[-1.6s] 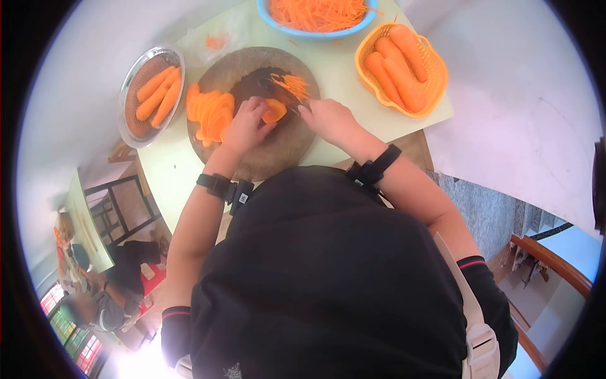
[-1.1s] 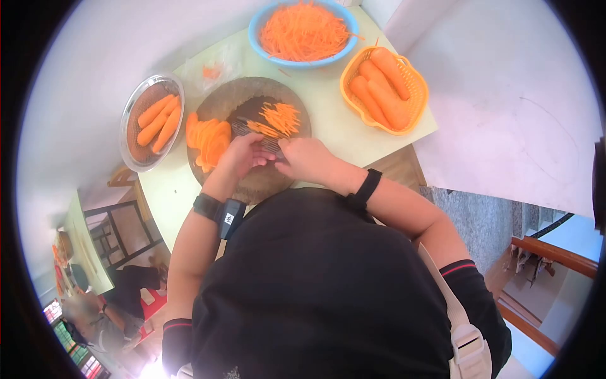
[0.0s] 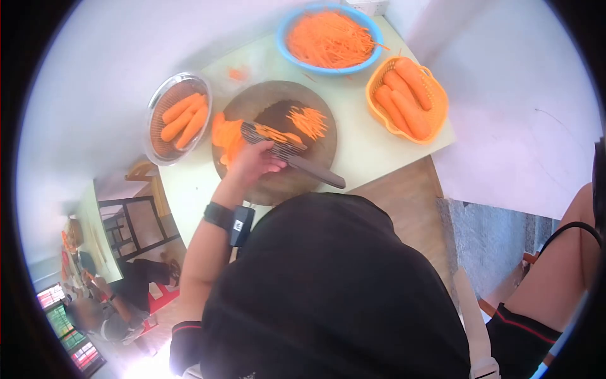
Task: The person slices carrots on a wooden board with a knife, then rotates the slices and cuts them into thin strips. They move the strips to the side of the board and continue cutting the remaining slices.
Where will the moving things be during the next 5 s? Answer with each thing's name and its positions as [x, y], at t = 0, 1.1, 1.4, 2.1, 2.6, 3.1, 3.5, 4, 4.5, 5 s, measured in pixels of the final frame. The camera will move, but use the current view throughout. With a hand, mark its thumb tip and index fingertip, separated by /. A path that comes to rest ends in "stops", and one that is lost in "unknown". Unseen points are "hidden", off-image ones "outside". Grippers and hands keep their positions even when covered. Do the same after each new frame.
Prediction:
dark-bladed kitchen knife: [287, 154] [289, 152] [289, 152] [291, 148] [312, 132] [305, 128] [307, 123] [310, 130] [308, 137] [309, 143]
left hand: [271, 141]/[280, 147] [273, 140]/[281, 145] [271, 138]/[280, 144] [272, 134]/[281, 139] [278, 121]/[290, 128] [287, 162]/[288, 146] [292, 151]/[288, 140] [292, 139]/[289, 129] [293, 142]/[293, 132] [291, 148]/[292, 133]
right hand: [489, 112]/[485, 98] [488, 113]/[484, 101] [488, 115]/[485, 103] [414, 106]/[391, 81] [323, 155]/[319, 134] [321, 148]/[320, 133] [323, 143]/[323, 129] [311, 138]/[319, 131] [311, 143]/[322, 143] [316, 154]/[324, 150]

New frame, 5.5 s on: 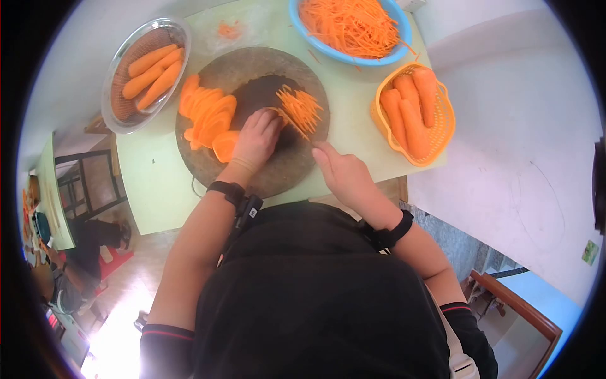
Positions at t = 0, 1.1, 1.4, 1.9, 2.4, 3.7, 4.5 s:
dark-bladed kitchen knife: [305, 138] [297, 123] [304, 127] [293, 133] [297, 127] [294, 130] [292, 124]
right hand: [317, 152]/[318, 148] [299, 134]/[308, 134] [315, 137]/[313, 144] [299, 144]/[307, 146] [309, 134]/[310, 144] [304, 140]/[309, 143] [305, 130]/[308, 142]

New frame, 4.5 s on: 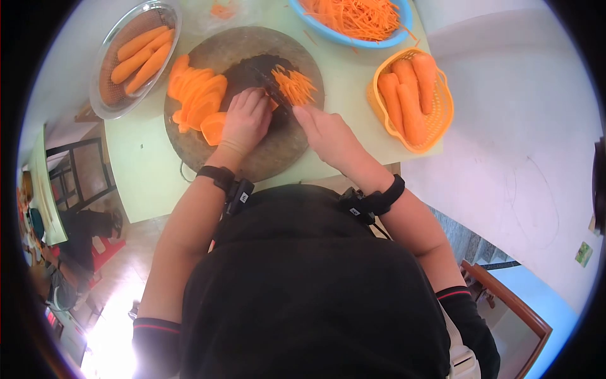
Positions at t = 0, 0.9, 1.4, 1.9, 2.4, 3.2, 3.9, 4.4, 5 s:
right hand: [298, 110]/[302, 124] [304, 98]/[298, 123] [295, 118]/[304, 128] [289, 96]/[292, 104] [295, 113]/[302, 127] [306, 92]/[299, 121] [289, 121]/[296, 126] [284, 101]/[291, 113] [293, 128]/[300, 124]

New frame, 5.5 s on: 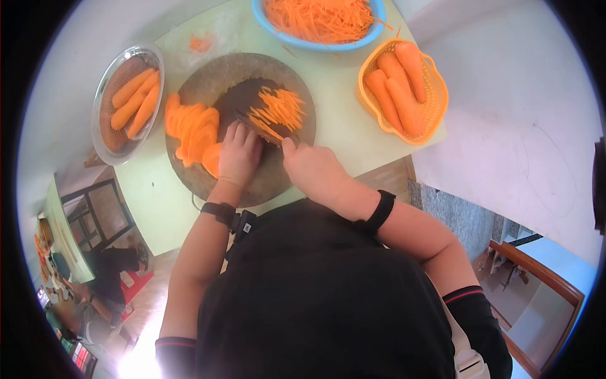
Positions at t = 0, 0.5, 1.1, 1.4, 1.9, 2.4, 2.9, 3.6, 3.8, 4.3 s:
dark-bladed kitchen knife: [275, 141] [269, 138] [274, 131] [274, 136] [271, 115] [272, 134] [270, 122] [273, 139] [262, 130] [273, 135]
right hand: [294, 162]/[295, 152] [291, 157]/[291, 151] [284, 141]/[294, 140] [283, 148]/[293, 146] [279, 125]/[288, 123] [286, 148]/[291, 144] [282, 132]/[289, 129] [279, 149]/[290, 148] [268, 140]/[278, 137] [282, 148]/[291, 145]

